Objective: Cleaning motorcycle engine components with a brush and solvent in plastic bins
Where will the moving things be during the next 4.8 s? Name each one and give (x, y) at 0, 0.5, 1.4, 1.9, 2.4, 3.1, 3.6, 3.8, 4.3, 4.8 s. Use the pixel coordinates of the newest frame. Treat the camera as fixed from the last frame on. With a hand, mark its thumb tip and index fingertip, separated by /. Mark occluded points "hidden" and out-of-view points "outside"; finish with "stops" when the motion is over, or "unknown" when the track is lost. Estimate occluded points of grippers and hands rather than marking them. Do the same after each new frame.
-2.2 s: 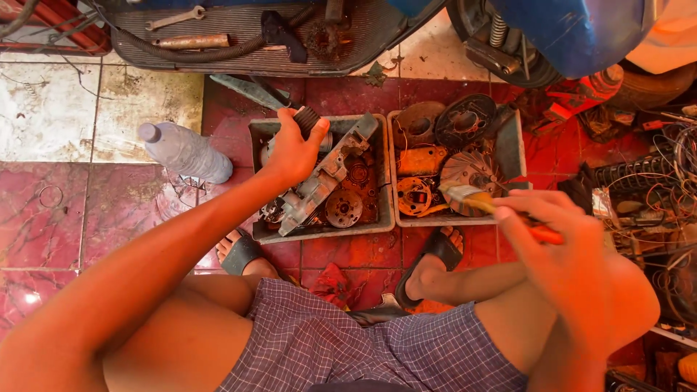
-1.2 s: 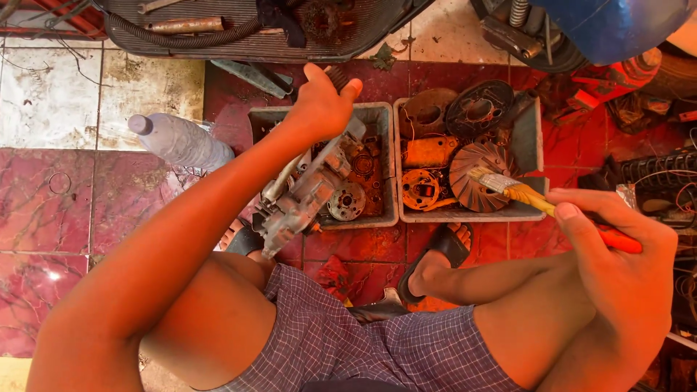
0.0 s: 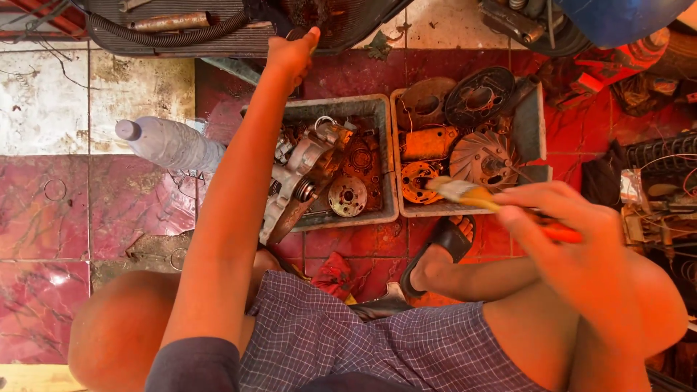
grey metal engine cover with kick-start lever: (303, 174) (324, 187) (339, 181) (349, 178) (358, 180) (360, 183) (355, 184) stops
paintbrush with yellow and red handle: (495, 206) (349, 182) (366, 194) (360, 208) (363, 234) (366, 218) (358, 244) (372, 199) (374, 193) (363, 211)
left hand: (318, 28)/(300, 49) (339, 33)/(318, 36) (351, 34)/(331, 25) (358, 39)/(335, 27) (362, 94)/(342, 79) (364, 103)/(347, 88) (371, 88)/(354, 72) (373, 88)/(357, 73) (373, 80)/(359, 67) (375, 73)/(363, 60)
right hand: (502, 212)/(493, 202) (347, 200)/(341, 188) (368, 208)/(373, 210) (360, 227)/(369, 227) (367, 243)/(377, 245) (366, 242)/(378, 241) (362, 259)/(375, 258) (372, 217)/(385, 220) (368, 212)/(384, 217) (370, 221)/(375, 223)

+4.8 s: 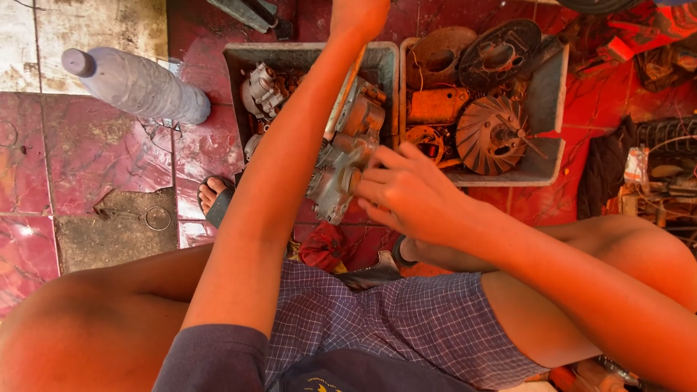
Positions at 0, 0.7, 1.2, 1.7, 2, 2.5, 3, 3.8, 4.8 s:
grey metal engine cover with kick-start lever: (347, 150) (346, 151) (338, 148) (330, 146) (308, 150) (307, 154) (304, 157) (312, 159) (319, 161)
paintbrush with yellow and red handle: (357, 182) (369, 169) (378, 174) (397, 120) (363, 110) (355, 117) (345, 106) (350, 102) (355, 104)
right hand: (365, 193)/(370, 196) (372, 172)/(377, 170) (379, 173)/(390, 180) (387, 133)/(388, 130) (354, 131)/(366, 134) (350, 107)/(349, 118) (334, 97)/(348, 110) (340, 95)/(360, 114) (350, 96)/(371, 115)

